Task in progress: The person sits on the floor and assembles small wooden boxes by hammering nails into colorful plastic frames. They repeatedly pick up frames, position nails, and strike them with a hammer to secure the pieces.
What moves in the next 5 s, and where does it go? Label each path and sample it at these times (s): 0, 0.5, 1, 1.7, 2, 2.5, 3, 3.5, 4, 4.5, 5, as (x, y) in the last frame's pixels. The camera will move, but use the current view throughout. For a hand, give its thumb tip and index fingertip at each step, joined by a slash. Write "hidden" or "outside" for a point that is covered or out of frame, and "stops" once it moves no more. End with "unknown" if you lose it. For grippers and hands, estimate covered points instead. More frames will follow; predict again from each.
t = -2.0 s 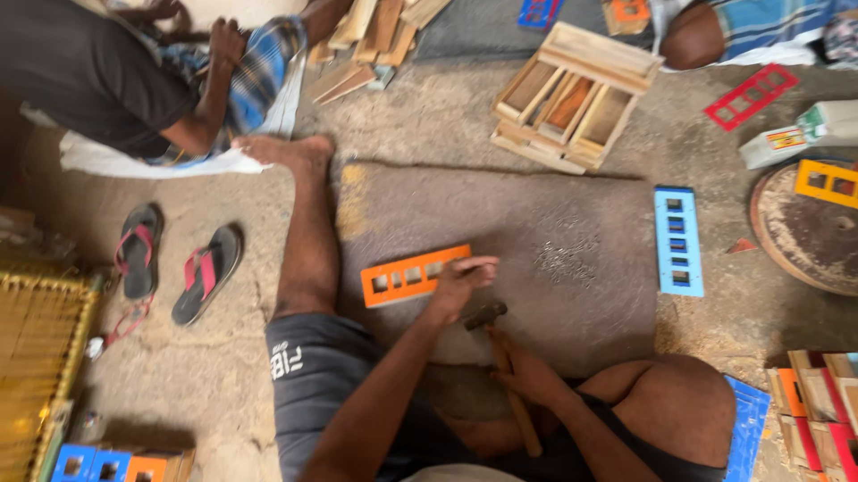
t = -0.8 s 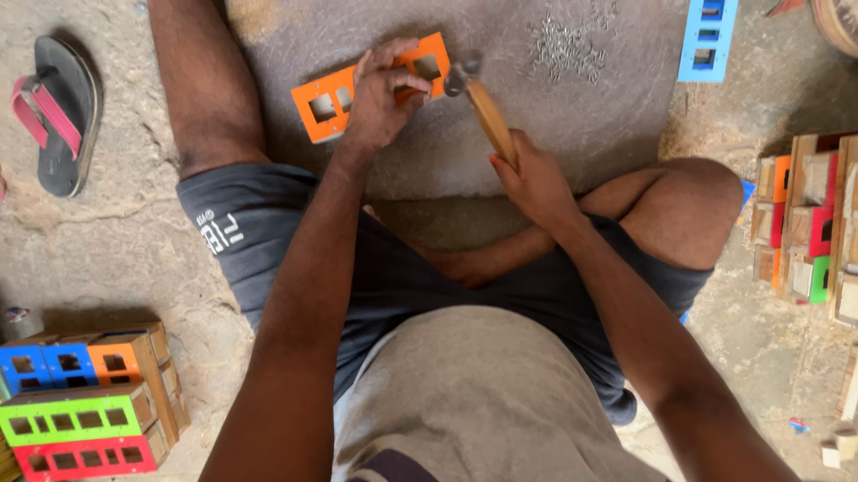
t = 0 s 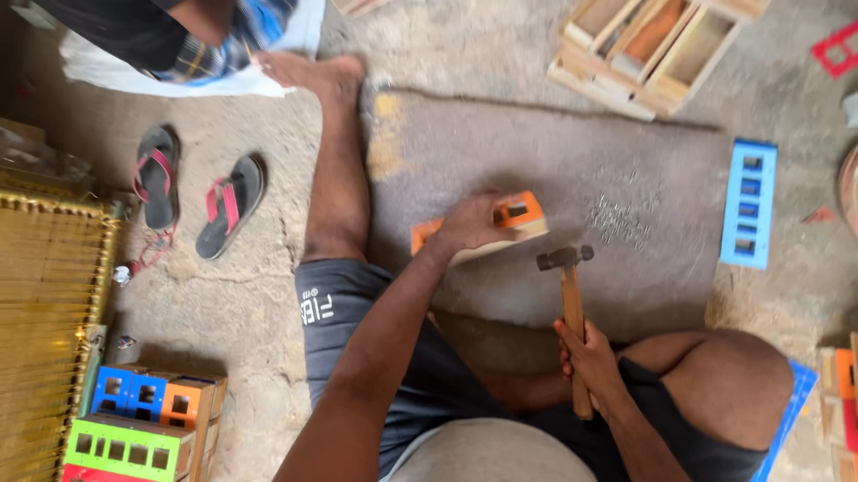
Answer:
hammer with wooden handle: (572, 315) (576, 299) (580, 300) (558, 321) (553, 319) (555, 305) (569, 315) (555, 308) (537, 274) (520, 270) (560, 321)
wooden box with orange frame: (479, 228) (541, 235) (482, 219) (440, 225) (440, 225) (440, 225) (443, 226) (443, 231) (441, 231) (444, 232) (512, 224)
left hand: (517, 233)/(516, 195) (531, 178)/(578, 187) (519, 221)/(518, 183) (579, 233)/(579, 226) (571, 241)/(562, 237) (527, 231)/(529, 217) (459, 215)/(453, 215) (485, 239)/(487, 234) (486, 240)/(487, 231) (479, 249)/(479, 198) (580, 218)/(580, 203)
right hand: (555, 324)/(560, 335) (561, 301)/(562, 311) (562, 301)/(567, 316) (540, 328)/(551, 345) (536, 323)/(546, 330) (537, 315)/(550, 323) (559, 322)/(564, 341) (544, 331)/(555, 332) (533, 299)/(544, 285) (524, 301)/(537, 294) (550, 348)/(554, 355)

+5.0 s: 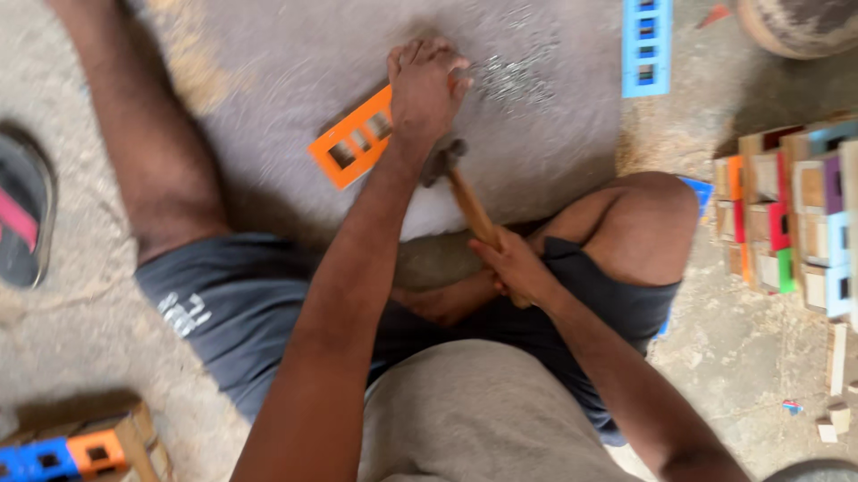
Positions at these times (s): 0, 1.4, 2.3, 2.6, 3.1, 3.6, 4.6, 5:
hammer with wooden handle: (475, 212) (462, 202) (461, 210) (438, 208) (436, 193) (423, 163) (434, 183) (447, 240)
wooden box with orange frame: (369, 134) (369, 134) (381, 122) (385, 119) (386, 121) (388, 119) stops
left hand: (468, 86)/(464, 67) (356, 127)/(359, 114) (358, 164)/(357, 156) (359, 167)/(361, 159) (361, 175)/(343, 125) (360, 160)/(341, 112) (343, 172)/(339, 126) (408, 120)/(404, 66)
right hand: (471, 244)/(477, 247) (454, 222)/(462, 218) (466, 233)/(480, 229) (450, 238)/(463, 223) (460, 226)/(470, 208) (470, 173)/(477, 157) (461, 221)/(472, 209) (442, 241)/(460, 233)

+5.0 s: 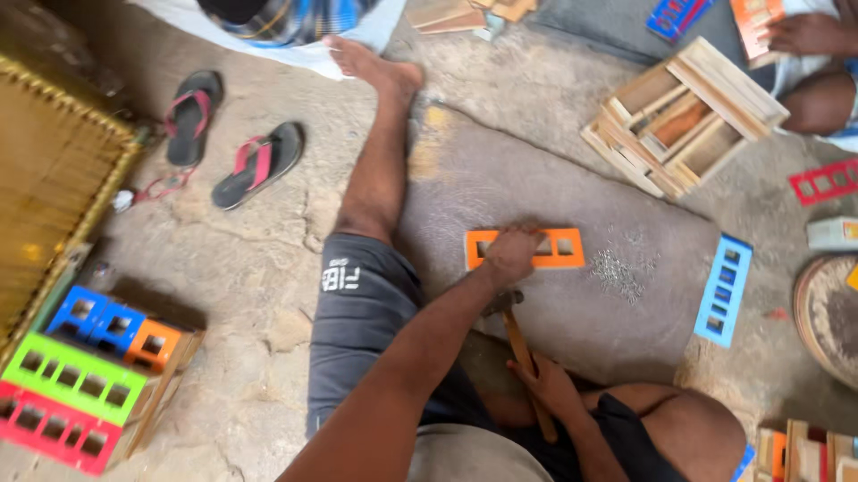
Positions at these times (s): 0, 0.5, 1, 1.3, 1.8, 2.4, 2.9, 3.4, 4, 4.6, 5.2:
hammer with wooden handle: (523, 355) (525, 350) (529, 343) (526, 339) (528, 363) (528, 363) (528, 363) (528, 363) (534, 350) (610, 263) (519, 233)
wooden box with orange frame: (524, 249) (152, 229) (111, 327) (123, 336) stops
open wooden box: (731, 87) (731, 87) (731, 87) (731, 87) (731, 87) (702, 116) (506, 242) (501, 248) (491, 237) stops
left hand: (530, 261)/(547, 229) (190, 220)/(154, 191) (136, 296)/(55, 306) (307, 208)/(274, 192) (482, 257)/(485, 236) (484, 244)/(485, 230) (409, 185)/(402, 186) (464, 230)/(447, 196) (515, 251)/(501, 226) (521, 258)/(508, 229) (528, 252)/(515, 229)
right hand: (511, 359)/(524, 364) (519, 368)/(539, 364) (518, 360)/(538, 336) (527, 348)/(538, 338) (612, 338)/(610, 341) (704, 129)/(715, 124) (558, 274)/(552, 262) (608, 347)/(610, 352) (527, 386)/(535, 385) (586, 298)/(595, 294) (513, 281)/(517, 267)

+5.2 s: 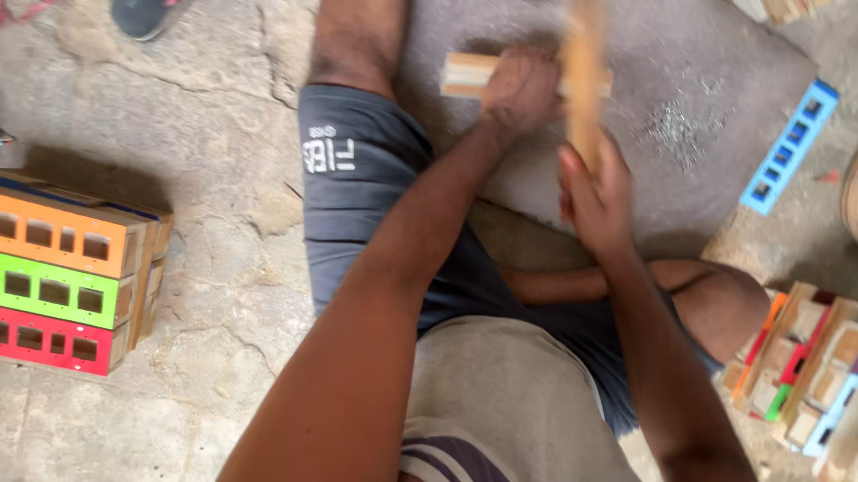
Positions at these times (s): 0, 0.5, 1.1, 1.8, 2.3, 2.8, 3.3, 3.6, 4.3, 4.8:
hammer with wooden handle: (583, 87) (662, 218) (685, 163) (615, 244) (629, 205) stops
open wooden box: (526, 78) (526, 98) (517, 104) (523, 109) (515, 103) (514, 100) (516, 97) (536, 101) (532, 125) (520, 101)
light blue plastic frame: (790, 147) (790, 147) (790, 147) (790, 147) (795, 139) (796, 137) (749, 213) (745, 122) (536, 109) (526, 80)
left hand: (567, 104)/(552, 70) (571, 143)/(560, 70) (564, 143)/(543, 69) (544, 103)/(551, 79) (550, 146)/(548, 71) (548, 146)/(545, 69) (552, 143)/(547, 68) (544, 108)/(544, 55) (470, 105)/(498, 67) (451, 75)/(452, 78)
right hand: (564, 157)/(568, 136) (622, 233)/(625, 227) (632, 185)/(634, 192) (598, 225)/(631, 202) (751, 164)/(809, 167) (736, 170)/(775, 171) (796, 191)/(750, 183) (678, 191)/(719, 162) (568, 148)/(587, 94) (570, 127)/(585, 104)

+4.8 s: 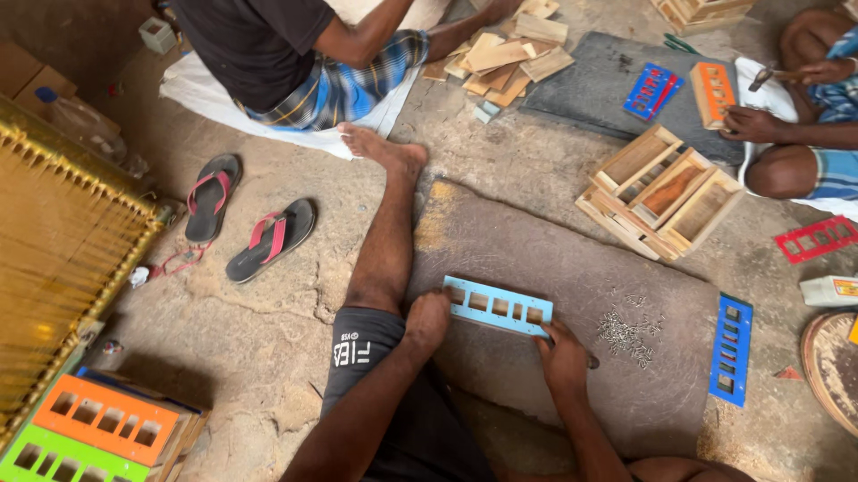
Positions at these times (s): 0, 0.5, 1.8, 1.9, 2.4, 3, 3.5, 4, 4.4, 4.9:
hammer with wooden handle: (590, 364) (590, 364) (590, 364) (590, 364) (590, 364) (590, 364) (586, 432) (576, 375) (653, 415) (579, 440)
open wooden box: (496, 321) (495, 314) (496, 317) (496, 317) (494, 312) (499, 312) (496, 314) (498, 311) (496, 314) (518, 319)
light blue plastic frame: (497, 307) (497, 309) (511, 309) (513, 308) (502, 306) (502, 308) (499, 310) (500, 307) (496, 310) (518, 314)
left hand: (444, 305)/(445, 307) (437, 310)/(434, 315) (621, 301)/(619, 298) (617, 297)/(613, 294) (503, 307)/(505, 301) (529, 333)/(532, 328) (523, 335)/(525, 332) (524, 339)/(531, 321) (520, 338)/(529, 295) (540, 338)/(556, 298)
right hand: (536, 339)/(544, 322) (538, 340)/(544, 321) (533, 339)/(538, 335) (534, 338)/(538, 335) (528, 339)/(536, 323) (535, 342)/(544, 327) (562, 445)/(564, 449) (565, 402)/(579, 389) (586, 407)/(587, 402) (562, 462)/(567, 471)

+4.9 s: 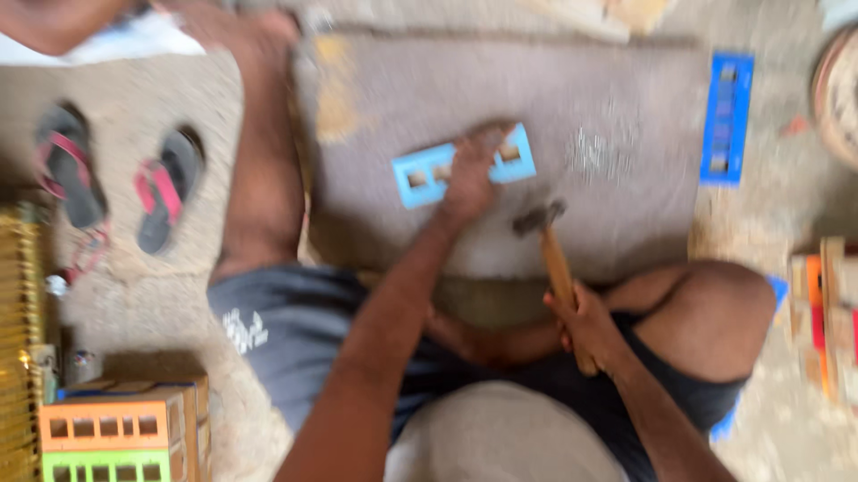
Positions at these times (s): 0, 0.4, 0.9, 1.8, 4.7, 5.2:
hammer with wooden handle: (559, 274) (541, 267) (533, 266) (537, 274) hidden (539, 249)
left hand: (501, 180)/(505, 128) (418, 200)/(424, 148) (460, 189)/(457, 126) (603, 134)/(604, 132) outside/(43, 23) (409, 172)/(398, 143)
right hand: (548, 297)/(555, 300) (523, 280)/(536, 280) (514, 278)/(535, 270) (512, 281)/(530, 265) unknown

